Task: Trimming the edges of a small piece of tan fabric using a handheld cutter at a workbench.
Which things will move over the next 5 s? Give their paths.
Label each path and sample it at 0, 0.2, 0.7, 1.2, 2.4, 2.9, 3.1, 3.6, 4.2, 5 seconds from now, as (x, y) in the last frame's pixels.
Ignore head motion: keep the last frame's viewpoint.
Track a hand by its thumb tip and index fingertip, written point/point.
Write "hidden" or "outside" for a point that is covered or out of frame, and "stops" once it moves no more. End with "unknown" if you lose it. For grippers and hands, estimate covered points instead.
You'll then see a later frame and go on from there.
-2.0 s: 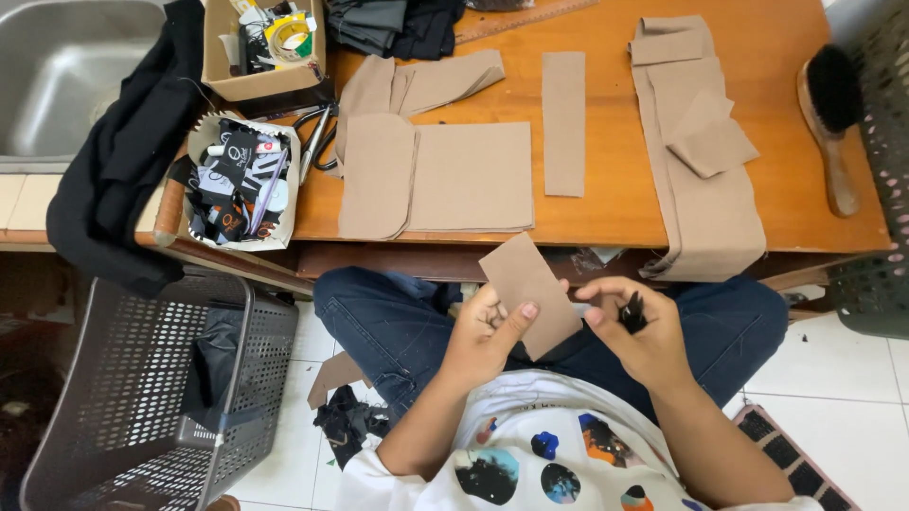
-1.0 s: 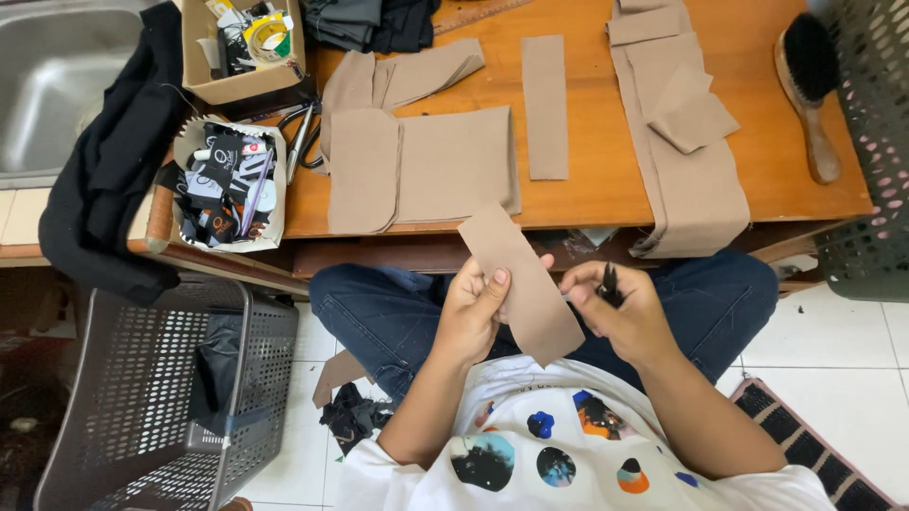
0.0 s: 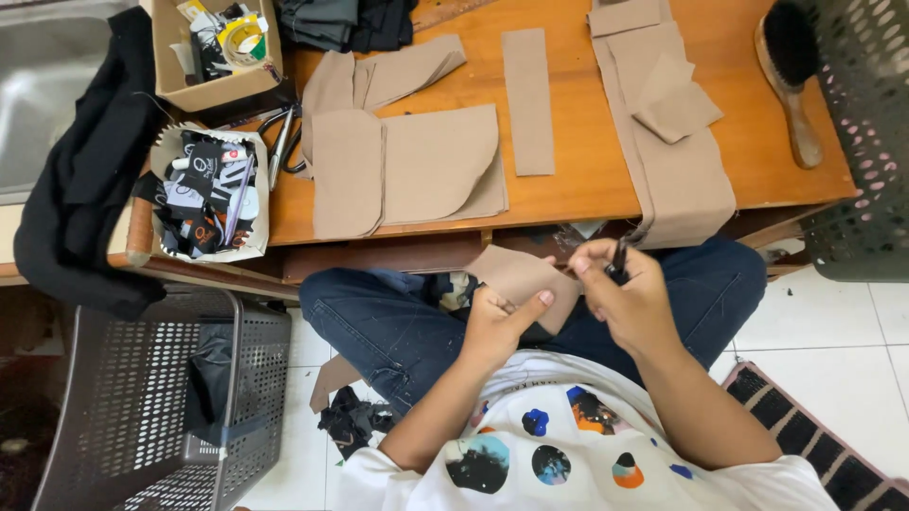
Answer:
small tan fabric strip: (524, 285) (525, 296) (463, 286) (523, 301) (478, 281) (525, 300) (534, 302) (500, 294) (514, 294) (426, 278)
black thread snips: (618, 261) (661, 238) (745, 230) (591, 288) (662, 260) (650, 276) (615, 277) (652, 257) (646, 268) (709, 244)
left hand: (554, 291)/(547, 262) (541, 302)/(538, 277) (487, 303)/(460, 234) (551, 346)/(549, 313) (478, 284)/(506, 259) (533, 311)/(569, 304) (531, 309)/(562, 305) (502, 294)/(537, 275) (516, 304)/(547, 297) (403, 264)/(431, 242)
right hand: (579, 259)/(575, 256) (622, 234)/(616, 232) (695, 220)/(714, 195) (543, 301)/(547, 293) (634, 255)/(627, 262) (604, 282)/(597, 263) (564, 292)/(564, 279) (615, 259)/(608, 252) (608, 267)/(601, 256) (685, 229)/(680, 233)

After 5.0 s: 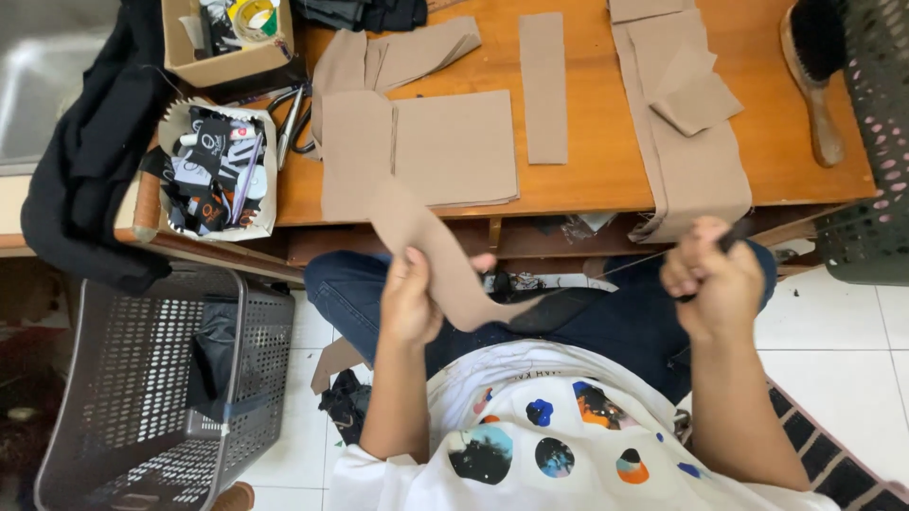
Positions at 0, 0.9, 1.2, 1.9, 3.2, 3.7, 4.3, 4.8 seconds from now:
small tan fabric strip: (438, 263) (519, 291) (479, 266) (494, 295) (507, 301) stops
black thread snips: (729, 238) (577, 307) (588, 339) (591, 346) (584, 345) (582, 344) (585, 347) (579, 341)
left hand: (415, 248)/(444, 226) (526, 288)/(532, 252) (536, 301)/(524, 249) (566, 346)/(517, 249) (548, 334)/(528, 264) (549, 330)/(532, 263) (553, 333)/(535, 264) (558, 335)/(546, 284)
right hand: (705, 222)/(699, 227) (547, 315)/(549, 320) (586, 317)/(560, 340) (593, 331)/(583, 368) (579, 320)/(582, 360) (579, 316)/(582, 361) (574, 316)/(566, 354) (574, 311)/(577, 357)

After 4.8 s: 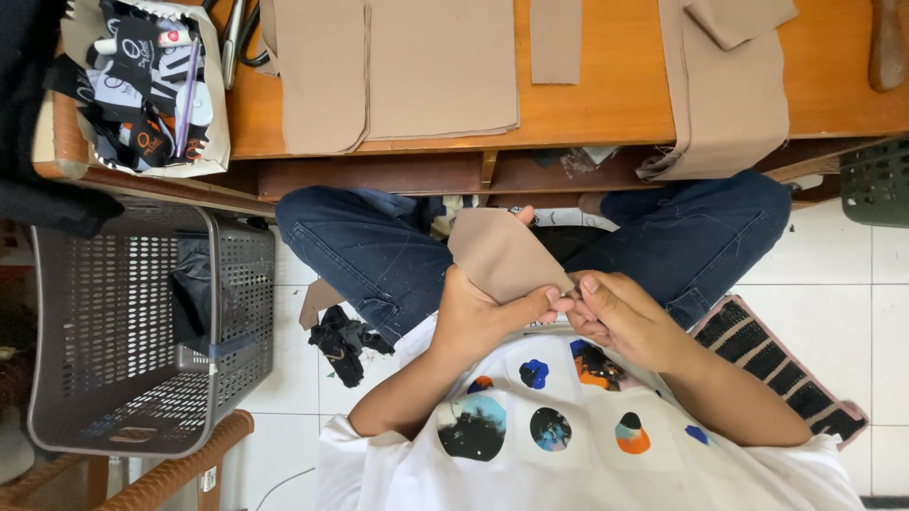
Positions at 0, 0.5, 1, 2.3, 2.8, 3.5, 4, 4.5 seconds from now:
left hand: (564, 300)/(552, 239) (553, 282)/(538, 245) (555, 285)/(540, 261) (549, 284)/(541, 271) (553, 285)/(542, 274) (554, 282)/(546, 277) (556, 290)/(542, 271) (557, 283)/(535, 253)

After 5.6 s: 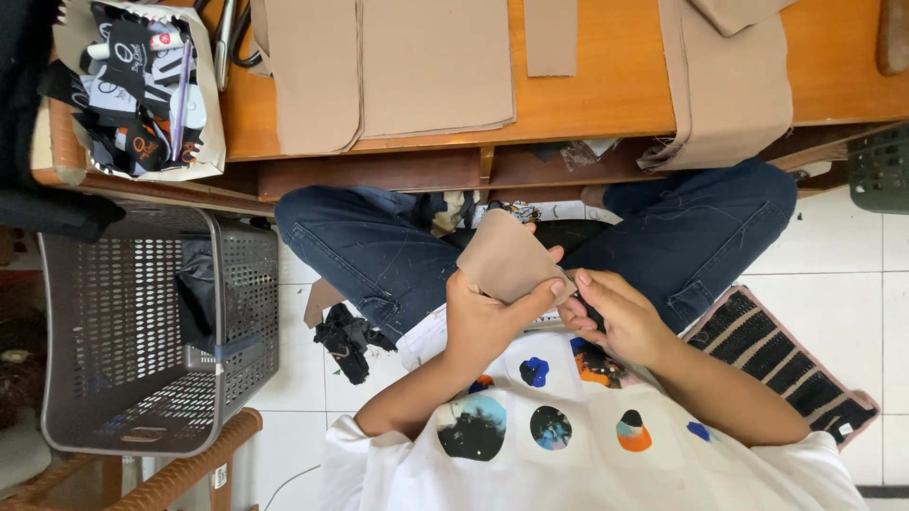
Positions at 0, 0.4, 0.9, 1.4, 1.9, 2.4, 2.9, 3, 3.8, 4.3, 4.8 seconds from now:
small tan fabric strip: (511, 260) (513, 260) (514, 261) (515, 262) (513, 259) (514, 261) (516, 259) (516, 262) (522, 266) stops
black thread snips: (589, 309) (589, 310) (588, 307) (583, 300) (582, 299) (582, 295) (592, 309) (592, 309) (588, 304) (587, 297) (582, 292)
left hand: (562, 287)/(535, 230) (565, 292)/(536, 227) (570, 290)/(543, 230) (571, 292)/(548, 233) (571, 295)/(545, 239) (547, 283)/(534, 261) (550, 287)/(534, 265) (550, 286)/(537, 264) stops
right hand: (576, 266)/(580, 313) (578, 266)/(579, 313) (576, 266)/(575, 310) (577, 264)/(579, 312) (578, 263)/(582, 312) (581, 268)/(590, 316) (585, 272)/(565, 290) (585, 273)/(565, 291) (581, 270)/(578, 312) stops

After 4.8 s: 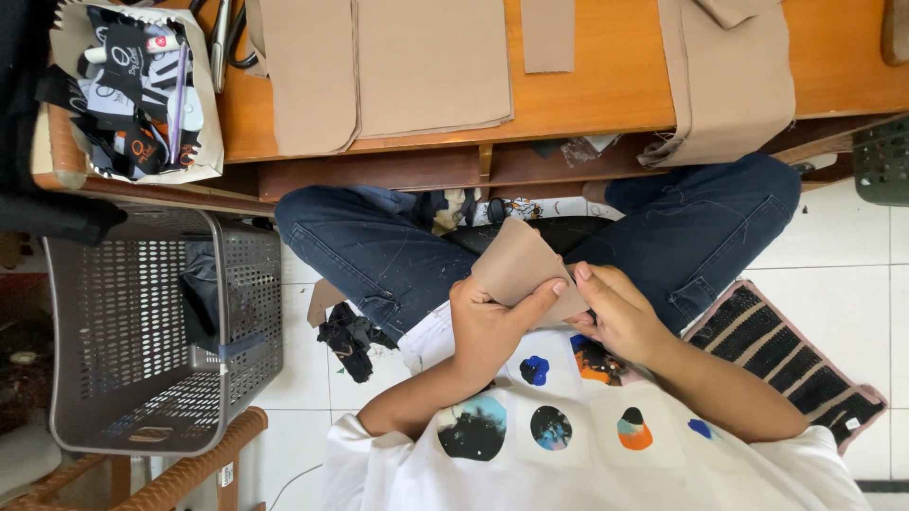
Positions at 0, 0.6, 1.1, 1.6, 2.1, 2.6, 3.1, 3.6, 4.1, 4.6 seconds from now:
left hand: (556, 285)/(540, 265) (568, 283)/(551, 264) (572, 281)/(552, 261) (576, 287)/(556, 264) (579, 286)/(560, 263) (580, 287)/(561, 262) (577, 287)/(561, 264) (581, 288)/(564, 267) (583, 289)/(562, 263) (558, 274)/(557, 256)
right hand: (581, 267)/(573, 313) (582, 263)/(578, 314) (583, 269)/(561, 288) (583, 271)/(555, 274) (586, 267)/(570, 305) stops

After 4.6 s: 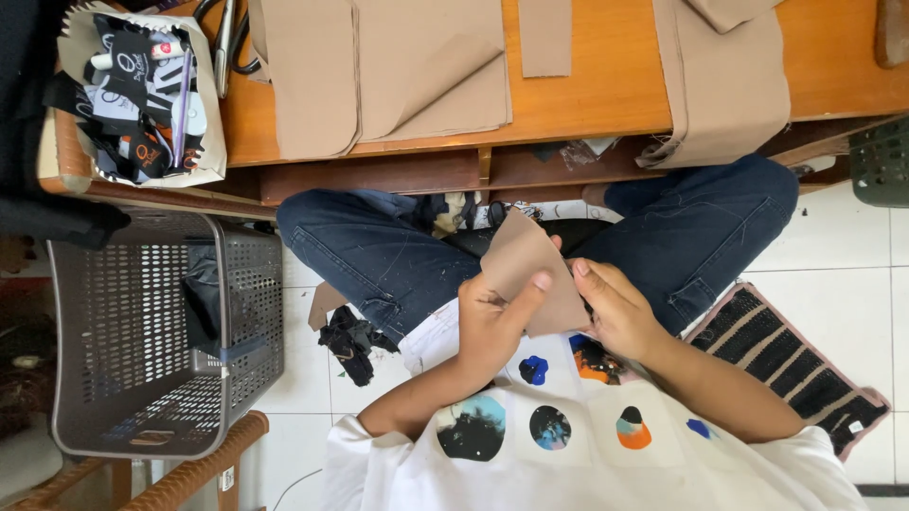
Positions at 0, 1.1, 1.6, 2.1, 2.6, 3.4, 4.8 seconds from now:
left hand: (555, 274)/(555, 257) (550, 283)/(541, 269) (551, 279)/(542, 268) (546, 273)/(539, 260) (545, 281)/(535, 273) (552, 284)/(540, 277) (541, 268)/(518, 253)
right hand: (579, 261)/(575, 307) (572, 262)/(568, 305) (573, 261)/(573, 305) (574, 262)/(572, 305) (584, 267)/(562, 288) (581, 271)/(557, 280) (583, 257)/(578, 304)

